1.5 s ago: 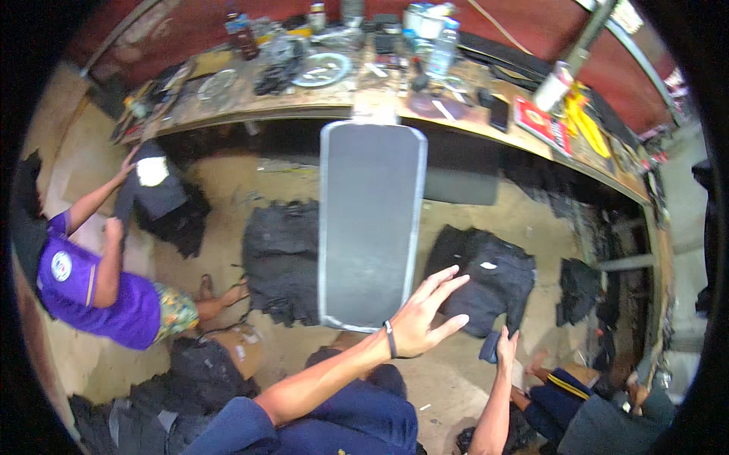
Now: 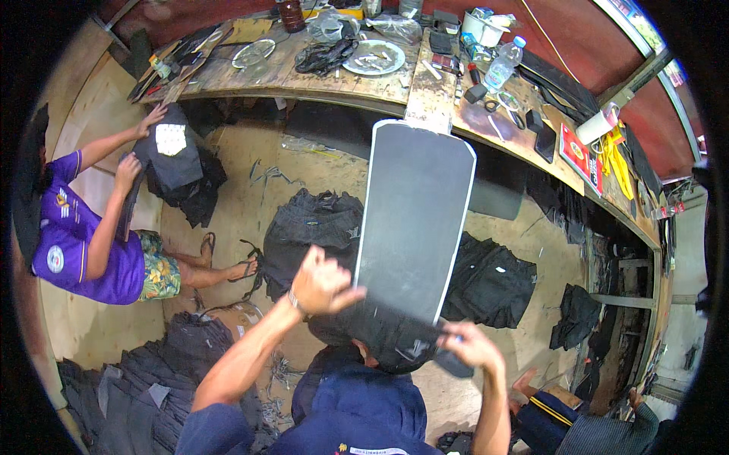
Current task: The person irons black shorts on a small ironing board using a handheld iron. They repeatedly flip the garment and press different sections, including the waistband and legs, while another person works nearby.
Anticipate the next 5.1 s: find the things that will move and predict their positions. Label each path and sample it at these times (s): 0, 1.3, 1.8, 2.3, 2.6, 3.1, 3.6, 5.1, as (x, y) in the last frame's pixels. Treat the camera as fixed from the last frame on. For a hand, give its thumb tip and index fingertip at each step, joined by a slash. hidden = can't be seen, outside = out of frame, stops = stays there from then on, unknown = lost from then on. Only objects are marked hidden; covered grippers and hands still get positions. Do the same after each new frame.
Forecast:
black shorts with white patterned pocket: (385, 333) (405, 198) (400, 219) (416, 212) (416, 212) (405, 228) (408, 201) (412, 290)
small blue handheld iron: (454, 361) (424, 243) (397, 186) (397, 232) (407, 236) (406, 173) (481, 157) (408, 259)
left hand: (364, 293)/(337, 287) (445, 175)/(447, 158) (443, 158)/(433, 141) (445, 153)/(433, 139) (445, 148)/(431, 137) (447, 152)/(433, 139) (428, 142)/(408, 116) (373, 274)/(341, 245)
right hand: (437, 331)/(438, 331) (407, 246)/(434, 228) (388, 214)/(400, 187) (389, 239)/(400, 208) (397, 244)/(411, 218) (389, 205)/(407, 179) (467, 159)/(481, 159) (380, 269)/(410, 244)

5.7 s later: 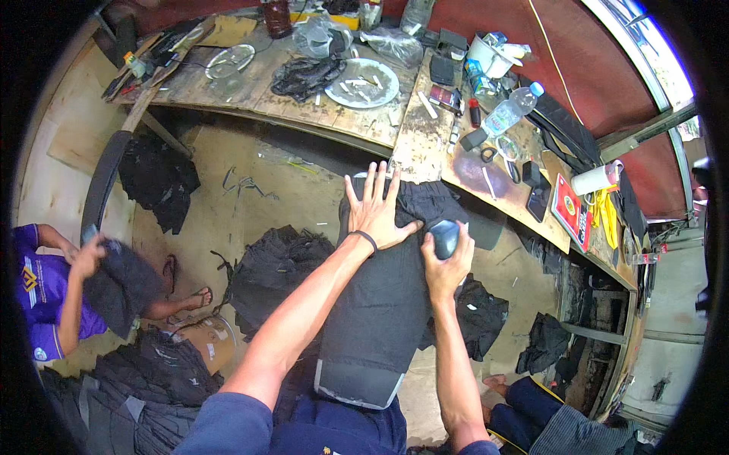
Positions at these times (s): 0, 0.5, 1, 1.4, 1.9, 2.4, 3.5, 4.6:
black shorts with white patterned pocket: (382, 279) (384, 267) (384, 267) (384, 257) (392, 272) (399, 265) (383, 290) (374, 290)
small blue handheld iron: (444, 239) (417, 252) (423, 254) (395, 269) (365, 331) (345, 324) (429, 357) (438, 321)
left hand: (417, 227)/(394, 169) (432, 206)/(407, 149) (433, 201)/(409, 148) (437, 199)/(421, 144) (441, 203)/(434, 154) (449, 205)/(449, 161) (331, 306)/(333, 298) (408, 284)/(422, 234)
right hand: (435, 225)/(464, 212) (402, 253)/(421, 238) (401, 273)/(419, 260) (383, 288)/(401, 275) (348, 312)/(366, 297) (336, 322)/(350, 304) (432, 325)/(433, 324) (421, 319)/(443, 313)

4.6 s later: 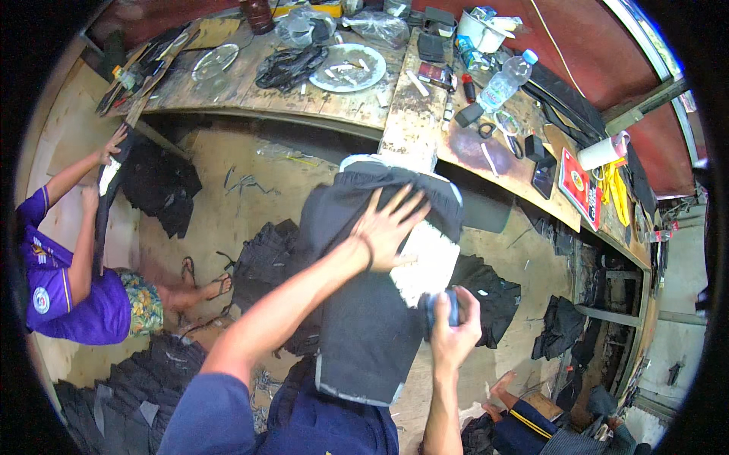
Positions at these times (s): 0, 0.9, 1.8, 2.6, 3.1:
black shorts with white patterned pocket: (374, 279) (380, 265) (374, 276) (378, 265) (365, 335)
small blue handheld iron: (442, 309) (360, 303) (362, 329) (452, 275) (403, 335)
left hand: (410, 271)/(421, 217) (448, 235)/(438, 201) (433, 250)/(452, 197) (422, 228)/(424, 182) (322, 329)/(331, 327)
right hand: (423, 307)/(447, 300) (347, 297)/(371, 284) (348, 320)/(370, 302) (415, 276)/(436, 266) (378, 332)/(416, 314)

